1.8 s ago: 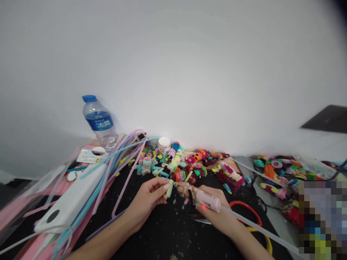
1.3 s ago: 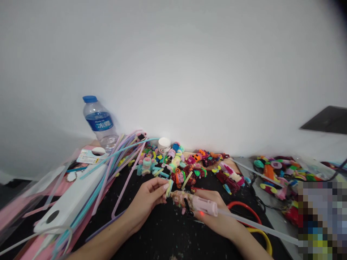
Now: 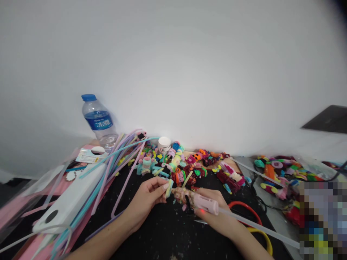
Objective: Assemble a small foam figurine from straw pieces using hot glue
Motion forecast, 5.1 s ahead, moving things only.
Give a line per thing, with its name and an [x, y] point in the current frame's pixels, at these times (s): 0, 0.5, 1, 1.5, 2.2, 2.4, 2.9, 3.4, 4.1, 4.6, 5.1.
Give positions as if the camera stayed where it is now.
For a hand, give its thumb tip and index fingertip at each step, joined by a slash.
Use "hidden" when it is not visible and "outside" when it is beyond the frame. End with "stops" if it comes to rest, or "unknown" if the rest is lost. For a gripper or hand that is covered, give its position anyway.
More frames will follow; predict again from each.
pink hot glue gun: [200, 201] [211, 183] [206, 170] stops
small pastel figurine body: [169, 188] [163, 179] [155, 173] [153, 169] [154, 170] [157, 177] [153, 170] [156, 171] [156, 169] [155, 168] [157, 172]
left hand: [171, 185]/[170, 188] [164, 178]/[164, 179] [154, 171]/[155, 169] [151, 166]/[152, 166] [153, 168]/[155, 166] [158, 175]/[158, 172] [154, 168]/[156, 164] [156, 169]/[157, 167] [156, 170]/[157, 166] [154, 170]/[157, 166] [159, 173]/[157, 168]
right hand: [197, 208]/[200, 209] [206, 189]/[205, 175] [215, 184]/[213, 168] [216, 185]/[210, 171] [217, 184]/[211, 174] [217, 184]/[211, 175] [216, 184]/[210, 176] [216, 184]/[209, 175] [215, 183]/[208, 176] stops

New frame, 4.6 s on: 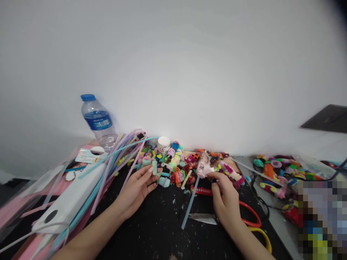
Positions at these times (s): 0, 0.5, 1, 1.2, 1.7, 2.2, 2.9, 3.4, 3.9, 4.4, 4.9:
small pastel figurine body: [155, 168] [157, 172] [153, 168] [156, 171] [157, 171] [161, 185] [169, 187] [175, 196] [178, 201] [179, 205] [179, 207]
short teal fuzzy stick: hidden hidden [165, 174] [165, 174] [165, 175] [171, 196] [184, 194] [178, 206] [180, 207] [178, 210] [178, 212]
left hand: [154, 169]/[157, 166] [158, 173]/[157, 167] [154, 167]/[153, 164] [156, 170]/[156, 166] [157, 171]/[158, 166] [162, 186]/[164, 177] [170, 185]/[171, 180] [177, 195]/[177, 190] [180, 202]/[179, 196] [181, 206]/[180, 199] [181, 208]/[180, 205]
right hand: [214, 183]/[207, 177] [214, 183]/[206, 177] [214, 183]/[207, 177] [214, 183]/[207, 177] [213, 183]/[206, 177] [196, 202]/[190, 192] [197, 199]/[189, 197] [190, 208]/[186, 209] [190, 206]/[186, 206] [189, 207]/[186, 205] [187, 208]/[183, 200]

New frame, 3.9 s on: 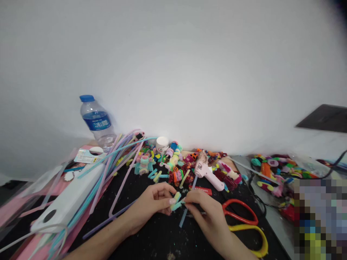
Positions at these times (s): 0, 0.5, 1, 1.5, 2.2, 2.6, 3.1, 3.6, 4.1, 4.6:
pink hot glue gun: [203, 169] [203, 169] [203, 169] [203, 169] [203, 169] [203, 169] [203, 169] [203, 169] [203, 169] [211, 183]
small pastel figurine body: [176, 199] [177, 204] [177, 205] [177, 204] [179, 204] [178, 204] [177, 206] [177, 204] [164, 184] [160, 180]
short teal fuzzy stick: [177, 206] [176, 209] [176, 211] [177, 206] [179, 204] [178, 204] [178, 205] [178, 203] [165, 186] [160, 181]
left hand: [177, 201]/[177, 195] [179, 204]/[178, 198] [179, 206]/[178, 204] [177, 199]/[177, 202] [175, 204]/[179, 202] [175, 204]/[180, 202] [175, 205]/[177, 203] [176, 205]/[177, 203] [164, 182]/[166, 180] [162, 177]/[162, 170]
right hand: [188, 204]/[184, 204] [187, 205]/[184, 203] [185, 206]/[181, 199] [186, 202]/[184, 204] [183, 205]/[181, 204] [183, 204]/[185, 210] [182, 205]/[186, 211] [183, 207]/[180, 205] [208, 180]/[210, 167] [202, 186]/[200, 181]

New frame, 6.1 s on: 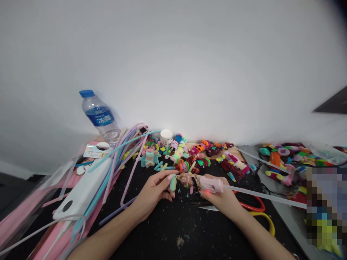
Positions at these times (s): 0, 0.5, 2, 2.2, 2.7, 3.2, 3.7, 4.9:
pink hot glue gun: [204, 183] [202, 186] [204, 185] [204, 184] [203, 186] [202, 190] [205, 184] [208, 183]
right hand: [198, 191]/[206, 194] [197, 193]/[206, 196] [198, 192]/[208, 194] [198, 190]/[209, 194] [197, 193]/[208, 195] [197, 198]/[207, 198] [199, 190]/[207, 193] [201, 186]/[204, 189]

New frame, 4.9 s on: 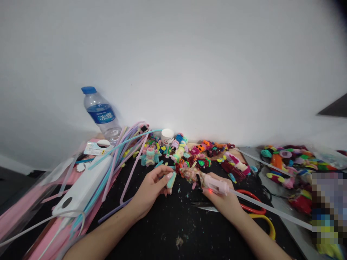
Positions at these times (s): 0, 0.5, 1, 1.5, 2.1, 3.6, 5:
pink hot glue gun: [209, 183] [212, 163] [207, 160] stops
small pastel figurine body: [171, 181] [168, 176] [160, 166] [159, 166] [158, 165] [166, 171] [176, 189]
short teal fuzzy stick: [171, 181] [168, 177] [160, 166] [159, 166] [158, 166] [166, 172] [175, 190]
short pale yellow fuzzy stick: hidden hidden [164, 168] [164, 168] [166, 171] [172, 177] [179, 189]
left hand: [174, 173]/[173, 173] [170, 169]/[170, 168] [159, 161]/[159, 157] [159, 160]/[159, 157] [158, 159]/[160, 156] [167, 167]/[169, 163] [178, 182]/[181, 179]
right hand: [201, 187]/[205, 189] [214, 173]/[216, 157] [214, 173]/[212, 159] [209, 178]/[204, 165] [209, 178]/[203, 169] [211, 178]/[204, 170] [193, 196]/[187, 196]

